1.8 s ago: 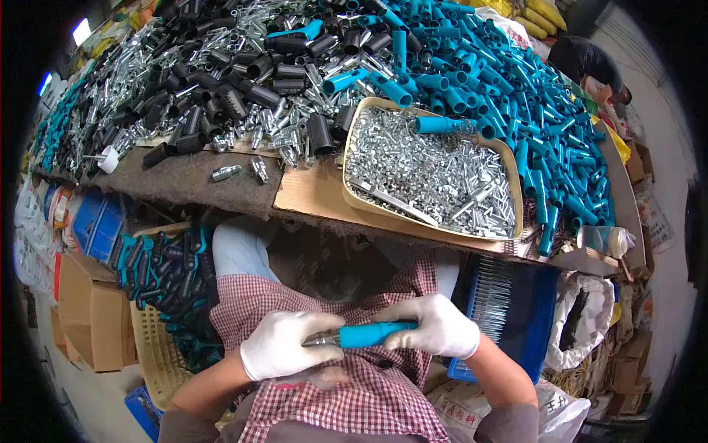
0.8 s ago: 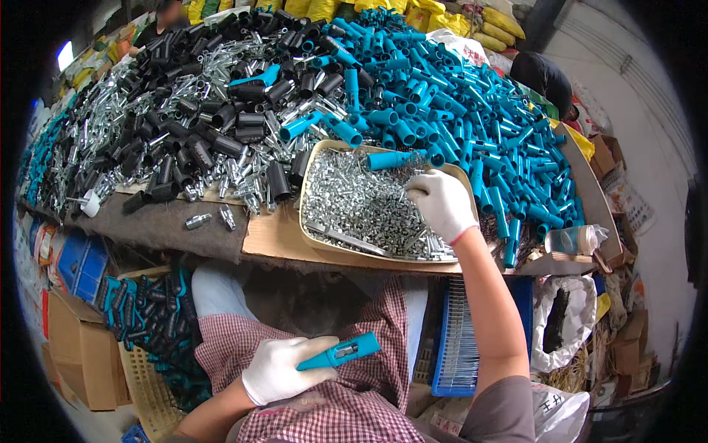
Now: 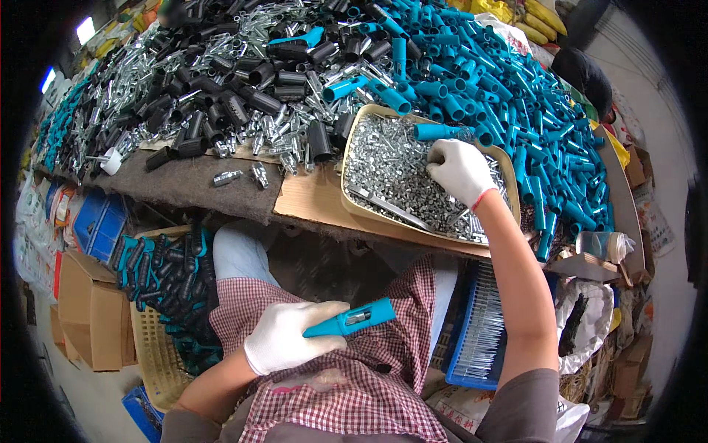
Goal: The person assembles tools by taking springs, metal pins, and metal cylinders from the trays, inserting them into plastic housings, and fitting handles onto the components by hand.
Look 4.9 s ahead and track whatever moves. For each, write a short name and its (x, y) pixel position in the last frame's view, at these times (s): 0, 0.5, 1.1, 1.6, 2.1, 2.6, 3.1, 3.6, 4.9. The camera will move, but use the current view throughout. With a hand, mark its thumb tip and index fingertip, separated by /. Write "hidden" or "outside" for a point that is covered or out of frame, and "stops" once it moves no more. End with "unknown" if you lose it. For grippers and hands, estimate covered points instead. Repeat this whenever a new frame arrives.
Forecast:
teal tubular plastic housing: (352, 319) (327, 322) (327, 332) (346, 324) (357, 317) (354, 315) (341, 316) (366, 311) (345, 284)
steel cylinder barrel: (356, 318) (337, 318) hidden hidden (357, 319) (356, 317) (362, 314) (368, 311) (340, 287)
left hand: (345, 345)/(345, 307) (323, 342)/(322, 314) (329, 344)/(327, 319) (339, 347)/(347, 318) (344, 339)/(344, 307) (336, 334)/(344, 286) (341, 327)/(348, 276) (349, 331)/(356, 298) (330, 313)/(333, 283)
right hand: (431, 164)/(435, 159) (357, 320)/(353, 310) (346, 330)/(348, 323) (342, 333)/(347, 318) (427, 203)/(433, 200) (360, 297)/(358, 289) (354, 326)/(350, 301) (431, 213)/(436, 205) (344, 295)/(345, 264)

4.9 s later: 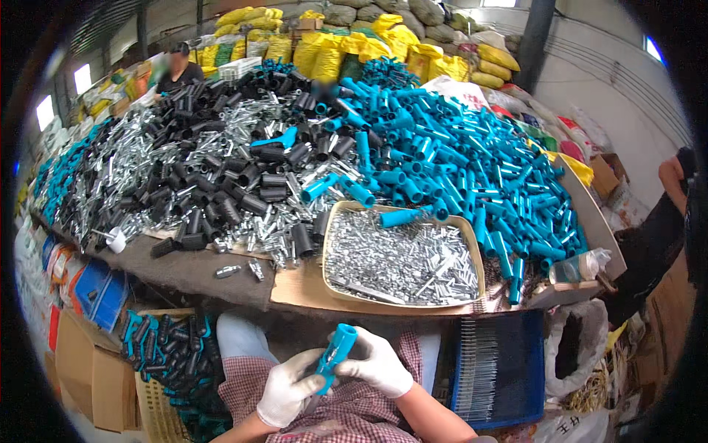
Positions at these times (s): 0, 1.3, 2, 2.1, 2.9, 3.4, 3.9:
teal tubular plastic housing: (336, 354) (316, 356) (337, 369) (340, 371) (349, 376) (347, 368) (326, 380)
steel cylinder barrel: (332, 358) (290, 405) hidden hidden hidden hidden hidden
black plastic grip sleeve: hidden (344, 317) (324, 377) (333, 381) (339, 383) (337, 376) (333, 373)
left hand: (326, 379)/(327, 355) (299, 372)/(314, 355) (340, 387)/(327, 364) (344, 394)/(333, 376) (352, 402)/(333, 376) (350, 393)/(330, 371) (351, 395)/(329, 362)
right hand: (336, 363)/(334, 339) (367, 320)/(354, 289) (336, 383)/(324, 355) (416, 333)/(416, 314) (478, 297)/(484, 293) (499, 291)/(499, 286) (365, 367)/(367, 356)

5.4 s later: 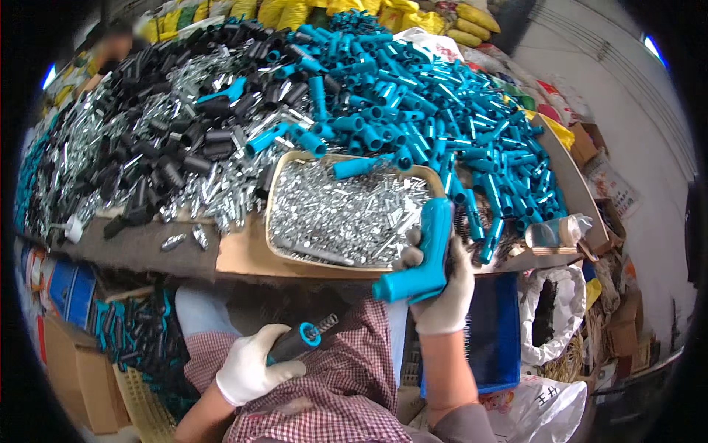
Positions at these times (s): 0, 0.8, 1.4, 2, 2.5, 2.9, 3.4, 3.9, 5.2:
teal tubular plastic housing: (303, 338) (292, 355) (297, 356) (272, 376) (275, 359) (258, 350) (274, 370) (292, 384) (279, 332)
black plastic grip sleeve: (290, 346) (277, 363) (281, 364) (273, 375) (276, 359) (260, 347) (275, 369) (294, 384) hidden
coil spring: (326, 323) (316, 346) (307, 348) hidden hidden hidden hidden hidden hidden
teal and black pistol handle: (427, 264) (376, 297) (362, 303) (340, 324) (345, 361) (307, 317) (327, 367) (342, 371) (341, 341)
short steel nozzle: (199, 237) (199, 237) (199, 237) (199, 237) (199, 237) (199, 237) (199, 237) (199, 237) (205, 297)
left hand: (306, 370)/(287, 334) (293, 389)/(268, 350) (292, 390)/(271, 352) (272, 399)/(267, 372) (276, 384)/(258, 358) (276, 376)/(266, 353) (280, 379)/(276, 359) (280, 385)/(278, 369) (209, 294)/(211, 288)
right hand: (463, 235)/(429, 220) (413, 269)/(371, 253) (399, 275)/(348, 267) (328, 372)/(303, 367) (315, 347)/(302, 328) (355, 329)/(334, 312) (349, 338)/(326, 326) (324, 337)/(305, 327) (273, 346)/(268, 304)

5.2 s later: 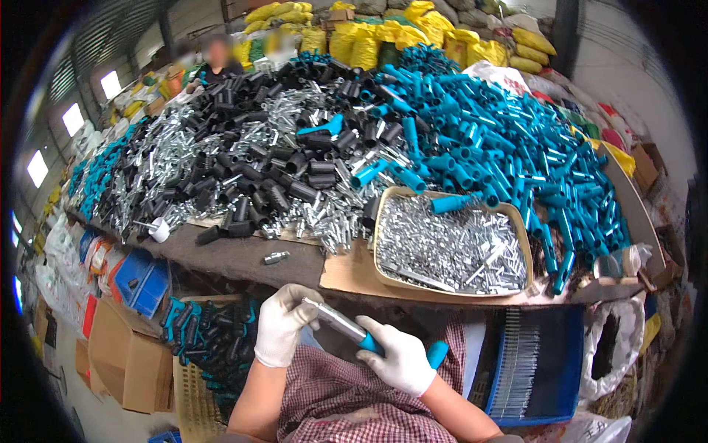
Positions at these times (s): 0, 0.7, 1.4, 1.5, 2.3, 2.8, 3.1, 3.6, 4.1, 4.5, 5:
teal tubular plastic housing: (371, 344) (370, 359) hidden hidden hidden hidden hidden hidden (335, 374) hidden hidden
steel cylinder barrel: (342, 324) (345, 345) (342, 357) hidden hidden hidden hidden hidden hidden hidden hidden
teal and black pistol handle: (426, 357) (421, 362) (411, 358) hidden hidden hidden (366, 337) (366, 349) (365, 356) (364, 354) (378, 346)
short steel nozzle: (312, 305) (316, 328) (330, 358) hidden hidden hidden hidden (350, 356) hidden hidden hidden
left hand: (315, 302)/(315, 298) (312, 335)/(331, 321) (361, 345)/(356, 331) (354, 397)/(365, 391) (409, 367)/(416, 358) (395, 416)/(405, 411) (398, 406)/(405, 396) (367, 376)/(378, 345) (348, 393)/(348, 360) (356, 377)/(352, 357) (380, 357)/(372, 342)
right hand: (361, 357)/(364, 318) (352, 368)/(352, 346) (341, 362)/(336, 341) (344, 385)/(335, 366) (321, 380)/(313, 365) (366, 382)/(353, 359) (347, 378)/(343, 357) (349, 384)/(345, 372) (393, 322)/(387, 317) (369, 336)/(362, 331) (375, 335)/(369, 332)

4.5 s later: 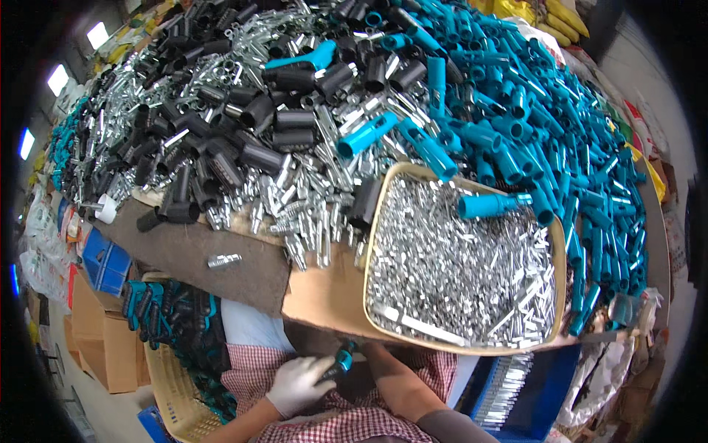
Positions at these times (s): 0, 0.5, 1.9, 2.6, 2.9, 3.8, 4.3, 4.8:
teal and black pistol handle: (344, 358) (360, 345) (288, 328) (142, 298) (151, 274) hidden hidden hidden
steel cylinder barrel: hidden hidden hidden hidden hidden hidden (280, 216) (280, 295)
left hand: (333, 384)/(330, 360) (362, 360)/(354, 338) (272, 352)/(264, 318) (145, 301)/(130, 290) (141, 284)/(127, 262) (201, 303)/(200, 295) (259, 233)/(269, 211) (239, 275)/(256, 272)
right hand: (351, 313)/(344, 306) (358, 317)/(352, 311) (401, 313)/(397, 301) (378, 319)/(375, 314) (372, 324)/(373, 318) (344, 215)/(342, 202) (323, 198)/(327, 181) (338, 118)/(340, 103)

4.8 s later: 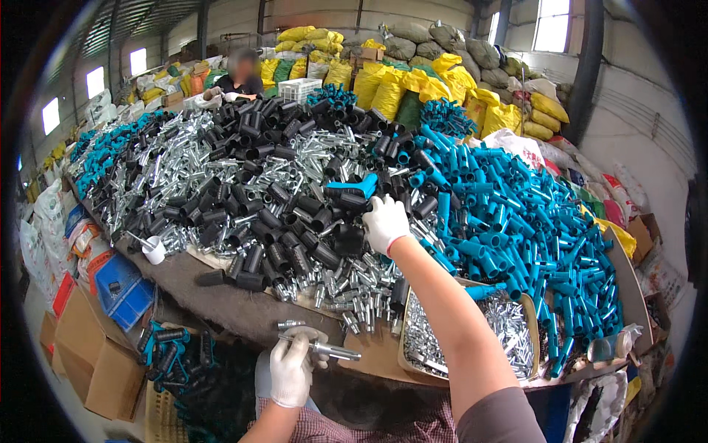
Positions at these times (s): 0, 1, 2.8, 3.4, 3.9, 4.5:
steel cylinder barrel: (332, 351) (371, 420) outside outside outside (349, 428)
short steel sleeve: hidden (388, 421) outside (408, 440) (402, 435) (372, 409)
long steel pin: hidden hidden hidden hidden (507, 430) (380, 441)
left hand: (302, 334)/(313, 334) (384, 440)/(381, 396) outside/(397, 441) outside/(398, 436) outside/(387, 434) (362, 442)/(352, 411)
right hand: (368, 232)/(369, 221) (380, 432)/(385, 411) outside/(406, 425) (489, 440)/(494, 432) (503, 434)/(505, 429) outside/(380, 433)

